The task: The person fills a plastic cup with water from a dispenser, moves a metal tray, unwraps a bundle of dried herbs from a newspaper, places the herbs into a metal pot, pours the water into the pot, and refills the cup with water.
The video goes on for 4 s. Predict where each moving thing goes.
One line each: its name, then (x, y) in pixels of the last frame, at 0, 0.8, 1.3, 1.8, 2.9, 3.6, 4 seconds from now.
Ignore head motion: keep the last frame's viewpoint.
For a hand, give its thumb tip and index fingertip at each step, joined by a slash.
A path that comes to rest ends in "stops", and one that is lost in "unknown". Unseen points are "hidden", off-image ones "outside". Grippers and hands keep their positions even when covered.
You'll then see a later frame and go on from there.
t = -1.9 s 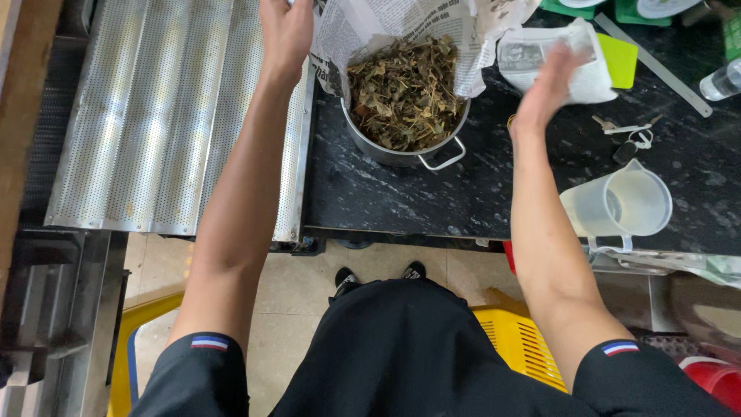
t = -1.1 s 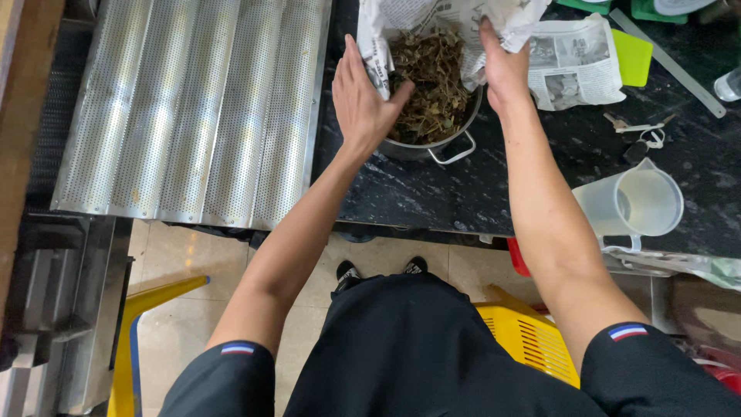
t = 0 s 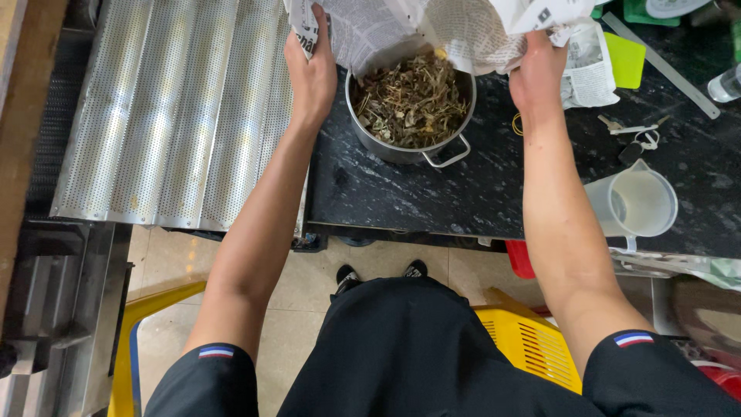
large newspaper sheet: (434, 29) (473, 14) (490, 19) (602, 49) (579, 61) stops
left hand: (317, 15)/(329, 40) outside (357, 2)/outside (353, 90)/(344, 76) (358, 103)/(344, 85) (398, 107)/(406, 88) (391, 89)/(397, 62)
right hand: (530, 20)/(539, 0) (574, 14)/(566, 1) (580, 10)/outside (549, 35)/(519, 54) (427, 79)/(419, 61) (442, 120)/(422, 108) (432, 106)/(417, 92)

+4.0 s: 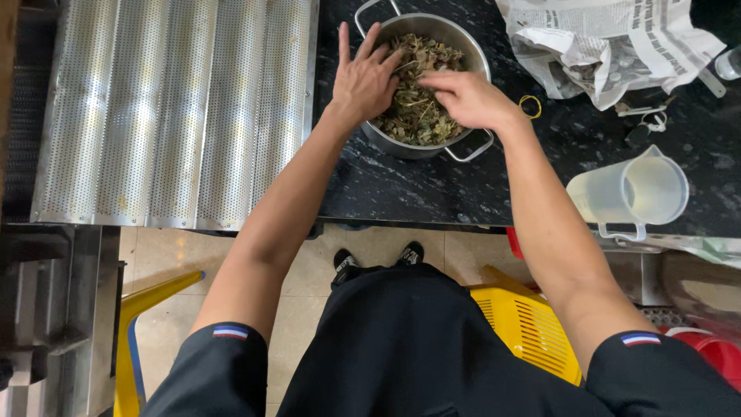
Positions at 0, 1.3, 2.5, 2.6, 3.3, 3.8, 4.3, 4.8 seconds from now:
clear plastic measuring jug: (631, 191) (631, 191) (631, 191) (631, 191) (625, 190) (601, 166) (550, 102) (525, 97)
left hand: (395, 75)/(400, 45) (349, 45)/(346, 53) (404, 56)/(408, 55) (406, 60)/(409, 59) (375, 55)/(378, 38) (343, 71)/(337, 55) (344, 72)/(347, 71) (343, 73)/(346, 71)
right hand: (440, 94)/(423, 79) (480, 85)/(479, 63) (641, 130)/(682, 106) (653, 170)/(718, 142) (648, 210)/(629, 214) (634, 188)/(617, 190) (609, 97)/(592, 111) (580, 72)/(567, 86)

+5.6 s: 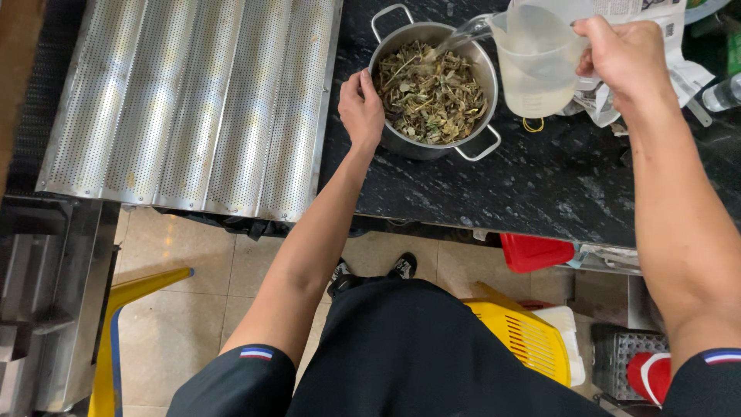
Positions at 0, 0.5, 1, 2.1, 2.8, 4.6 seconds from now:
clear plastic measuring jug: (538, 60) (545, 105) (530, 97) (516, 94) hidden hidden
right hand: (582, 26)/(577, 43) (584, 79)/(588, 101) (561, 72)/(579, 101) (531, 72)/(563, 80) unknown

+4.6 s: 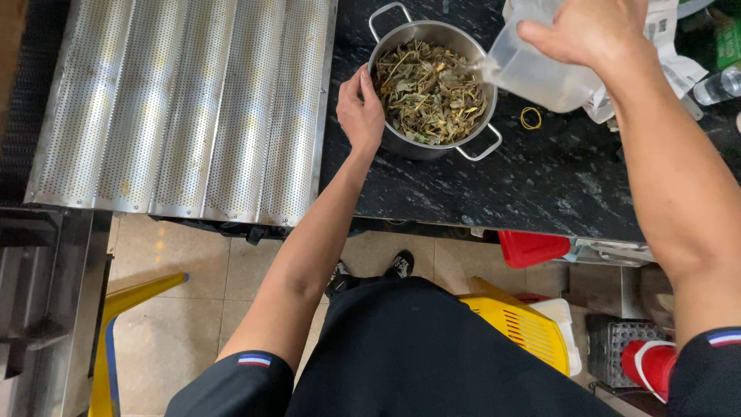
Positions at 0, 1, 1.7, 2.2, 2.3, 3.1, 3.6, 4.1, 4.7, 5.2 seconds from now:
clear plastic measuring jug: hidden (497, 56) (520, 61) (571, 88) (606, 115) outside outside outside outside outside
left hand: (363, 73)/(366, 65) (364, 74)/(365, 65) (365, 73)/(364, 65) (455, 93)/(462, 75) (506, 125)/(517, 110) outside outside outside outside outside

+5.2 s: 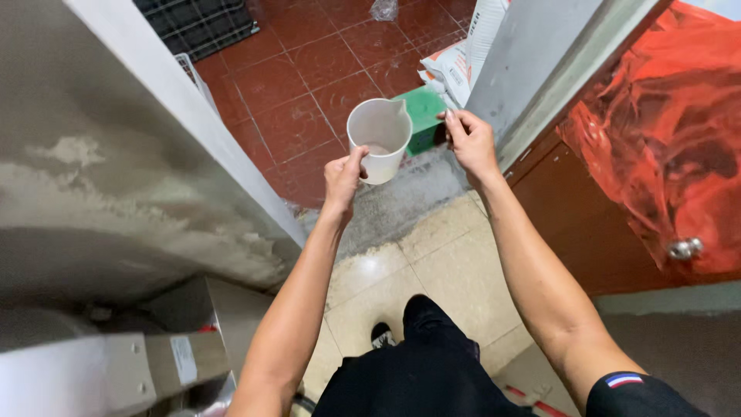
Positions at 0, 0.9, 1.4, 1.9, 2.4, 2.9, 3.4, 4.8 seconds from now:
clear plastic measuring jug: (380, 139) outside outside outside outside outside outside outside
left hand: (363, 149)/(365, 173) outside outside outside outside outside outside outside
right hand: (448, 114)/(440, 121) outside outside outside outside outside outside outside

